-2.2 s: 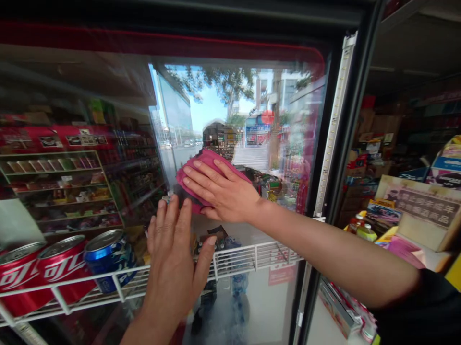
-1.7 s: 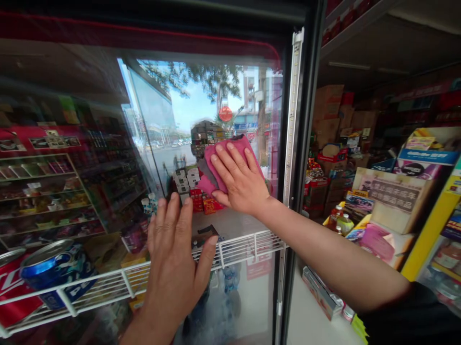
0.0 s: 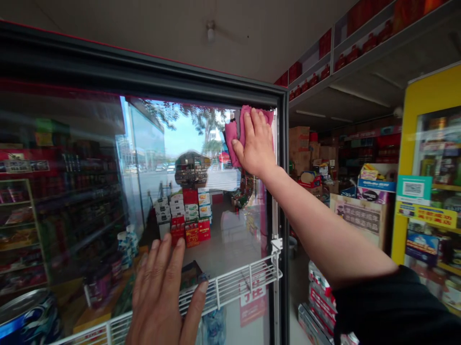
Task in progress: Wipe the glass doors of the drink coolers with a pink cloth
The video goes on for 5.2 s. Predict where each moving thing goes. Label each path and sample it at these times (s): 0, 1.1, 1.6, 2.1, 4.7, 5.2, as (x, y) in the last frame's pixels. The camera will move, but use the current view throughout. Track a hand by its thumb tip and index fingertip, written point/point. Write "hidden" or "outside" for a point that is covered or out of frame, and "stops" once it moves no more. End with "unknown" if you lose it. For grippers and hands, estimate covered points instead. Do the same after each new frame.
pink cloth: (243, 132) (263, 225) (306, 239) (376, 261) hidden hidden
red-framed glass cooler door: (140, 216) (136, 242) (125, 253) (135, 251) hidden hidden
left hand: (193, 284)/(180, 244) (246, 281)/(234, 244) (255, 306)/(241, 278) outside/(252, 330) unknown
right hand: (233, 140)/(245, 113) (266, 228)/(256, 212) unknown

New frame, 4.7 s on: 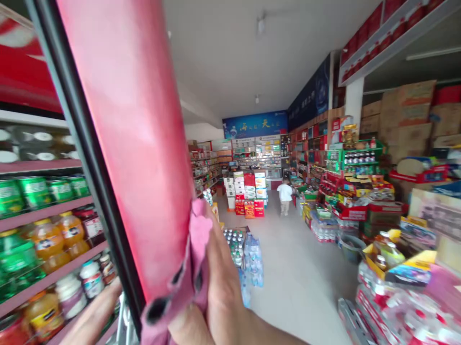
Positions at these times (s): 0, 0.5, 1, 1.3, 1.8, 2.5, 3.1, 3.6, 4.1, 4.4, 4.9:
red-framed glass cooler door: hidden (2, 210) outside outside outside outside outside stops

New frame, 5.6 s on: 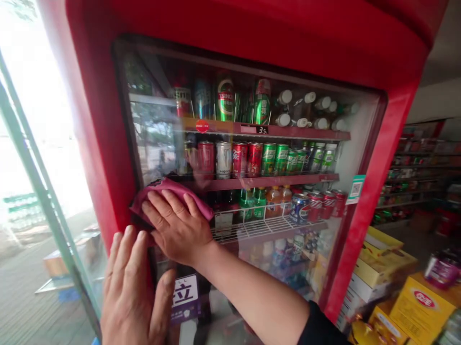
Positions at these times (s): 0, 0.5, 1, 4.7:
pink cloth: (171, 199) (274, 183) (286, 185) (335, 211)
left hand: (170, 268)/(143, 235) (214, 238)/(197, 208) (243, 236)/(233, 206) (282, 238)/(278, 211)
right hand: (152, 230)/(144, 203) (258, 190)/(274, 170) (276, 193)/(282, 173) (324, 215)/(344, 204)

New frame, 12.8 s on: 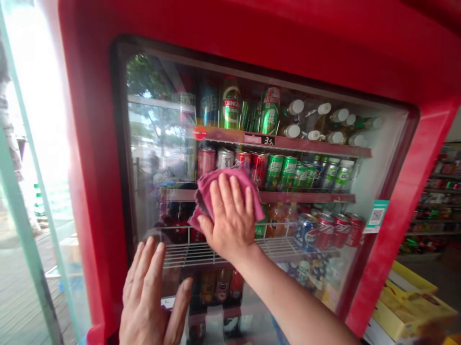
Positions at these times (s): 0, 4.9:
pink cloth: (225, 196) (385, 169)
right hand: (200, 218)/(211, 187) (361, 173)/(391, 152)

